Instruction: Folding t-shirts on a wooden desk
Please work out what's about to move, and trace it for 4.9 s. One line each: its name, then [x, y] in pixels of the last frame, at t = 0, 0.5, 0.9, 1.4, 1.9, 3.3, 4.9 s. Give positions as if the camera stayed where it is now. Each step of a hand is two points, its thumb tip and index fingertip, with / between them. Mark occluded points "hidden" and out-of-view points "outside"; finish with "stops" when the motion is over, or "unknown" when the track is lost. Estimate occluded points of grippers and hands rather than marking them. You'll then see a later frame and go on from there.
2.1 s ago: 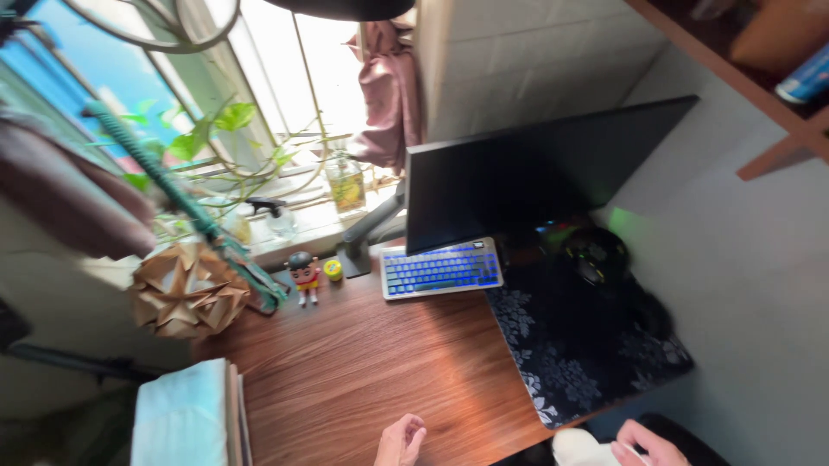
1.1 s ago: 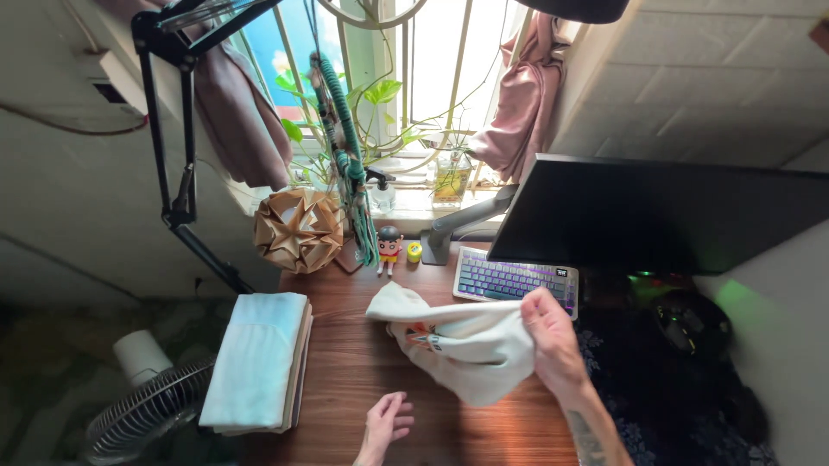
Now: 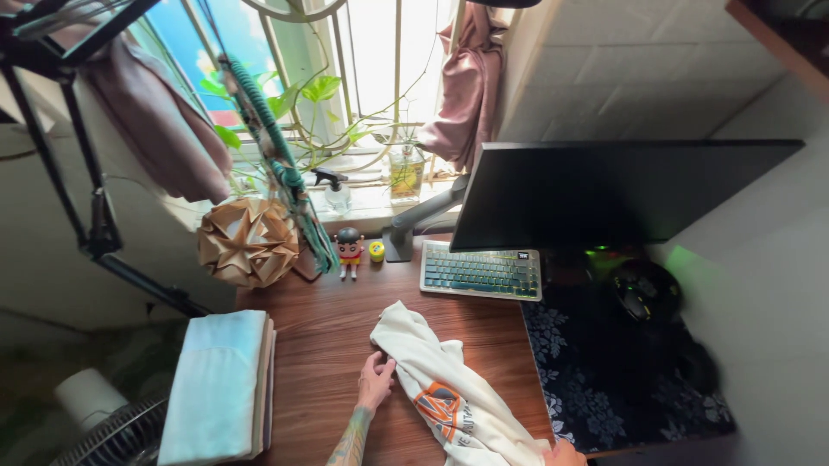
cream t-shirt with orange logo and maroon trim: [447, 395] [443, 392] [454, 401] [469, 384] [479, 380] [494, 417] [477, 387]
left hand: [393, 360]/[381, 351] [399, 334]/[398, 343] [467, 370]/[465, 366] [423, 349]/[426, 336] [448, 347]/[447, 344] [429, 384]/[428, 390] [168, 429]/[163, 426]
right hand: [544, 449]/[553, 455] [465, 389]/[466, 380] [459, 364]/[450, 341] [484, 314]/[481, 321] [498, 307]/[483, 303] [503, 376]/[525, 373] [752, 318]/[736, 315]

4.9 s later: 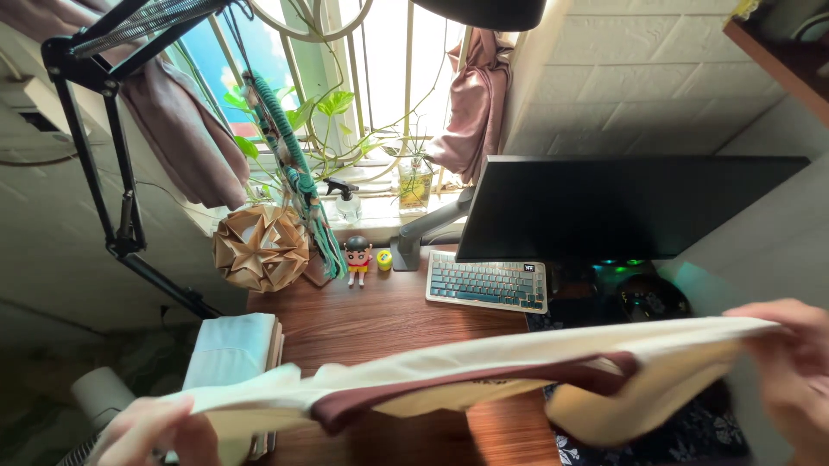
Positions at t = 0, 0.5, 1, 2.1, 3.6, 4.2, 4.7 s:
cream t-shirt with orange logo and maroon trim: [479, 382] [473, 404] [467, 426] [426, 394] stops

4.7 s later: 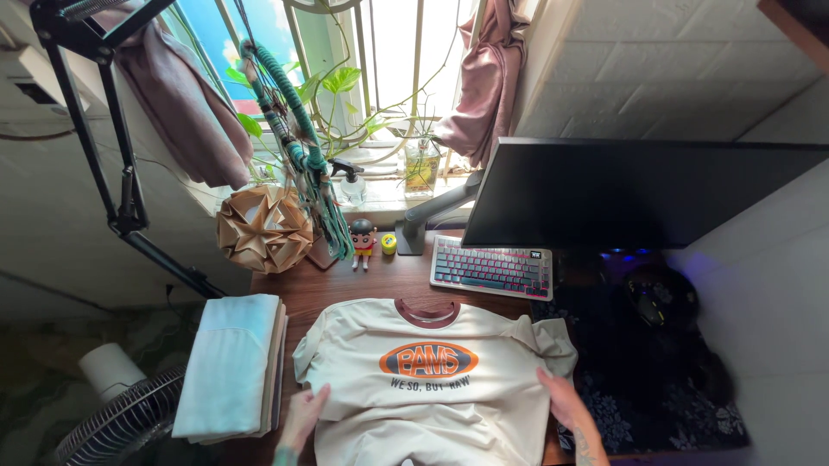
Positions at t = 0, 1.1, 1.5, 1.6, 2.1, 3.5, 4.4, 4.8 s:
cream t-shirt with orange logo and maroon trim: [430, 386] [448, 345] [450, 315] [448, 309] [446, 282] [432, 402] [432, 390] [432, 391]
left hand: [329, 385]/[326, 394] [274, 319]/[270, 343] [278, 287]/[276, 300] [281, 280]/[280, 287] [281, 257]/[274, 247] [309, 442]/[303, 443] [324, 348]/[317, 330] [326, 347]/[329, 331]
right hand: [536, 368]/[525, 374] [628, 298]/[627, 317] [631, 265]/[630, 273] [627, 261]/[625, 263] [617, 239]/[630, 241] unknown

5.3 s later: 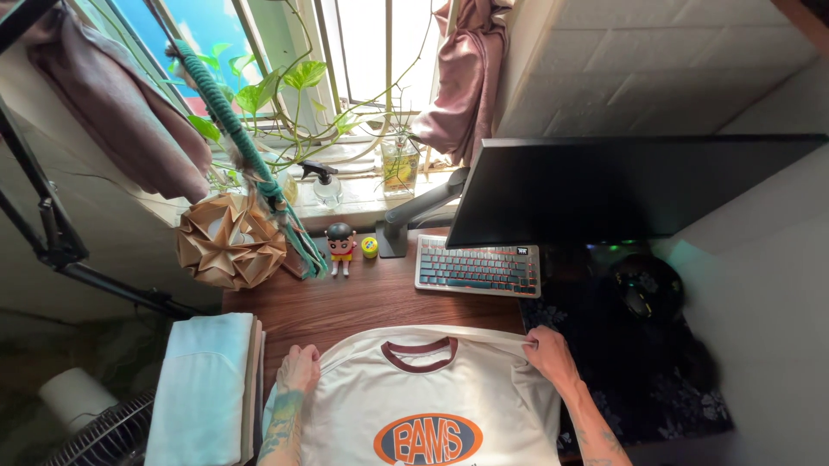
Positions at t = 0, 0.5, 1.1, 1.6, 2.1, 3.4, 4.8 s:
left hand: [315, 361]/[316, 359] [300, 366]/[301, 361] [306, 359]/[311, 347] [346, 369]/[341, 362] [340, 373]/[335, 365] [342, 346]/[340, 343] [405, 401]/[408, 387]
right hand: [530, 345]/[534, 351] [539, 349]/[535, 346] [520, 323]/[518, 313] [494, 354]/[491, 351] [489, 354]/[492, 349] [497, 336]/[497, 335] [574, 385]/[590, 377]

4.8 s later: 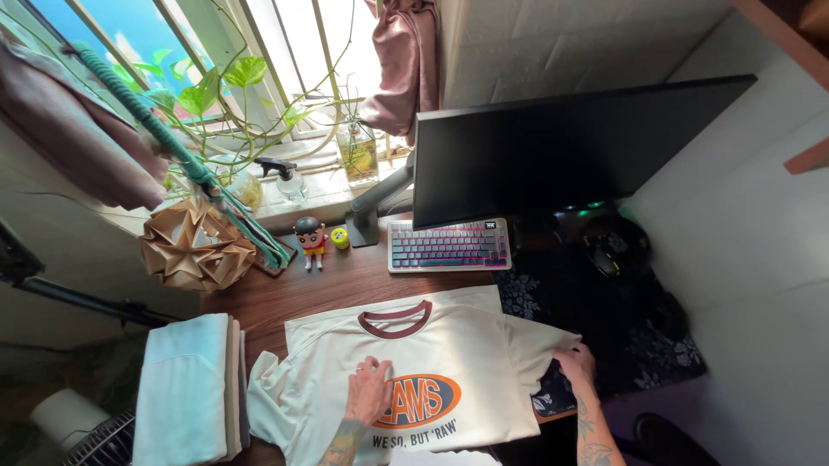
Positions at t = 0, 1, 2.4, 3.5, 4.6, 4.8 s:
left hand: [388, 382]/[389, 369] [415, 406]/[418, 395] [421, 362]/[423, 377] [429, 370]/[430, 363] [436, 380]/[442, 377] [437, 383]/[442, 382]
right hand: [551, 350]/[567, 340] [569, 351]/[581, 351] [434, 389]/[431, 386] [473, 335]/[474, 340] [489, 332]/[493, 342] [498, 332]/[499, 335]

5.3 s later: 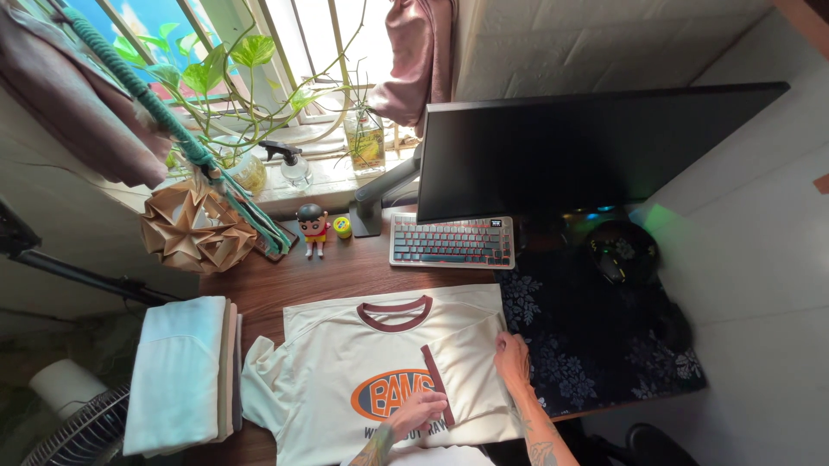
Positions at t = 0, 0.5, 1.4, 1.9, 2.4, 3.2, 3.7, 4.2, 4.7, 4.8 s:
cream t-shirt with orange logo and maroon trim: [395, 375] [398, 377] [406, 372] [405, 374] [402, 375] [404, 372] [409, 373] [410, 366] stops
left hand: [445, 403]/[448, 400] [432, 414]/[435, 408] [272, 381]/[262, 366] [277, 376]/[272, 374] [322, 395]/[325, 365] [349, 447]/[359, 434] [328, 445]/[327, 433] [308, 436]/[306, 426] [305, 456]/[301, 447] [308, 459]/[304, 455]
right hand: [506, 349]/[499, 346] [503, 344]/[504, 343] [449, 348]/[450, 343] [381, 392]/[381, 391] [342, 362]/[338, 375] [372, 375]/[376, 370] [355, 358]/[344, 350] [333, 349]/[318, 349] [330, 329]/[317, 319] [330, 327]/[316, 316]

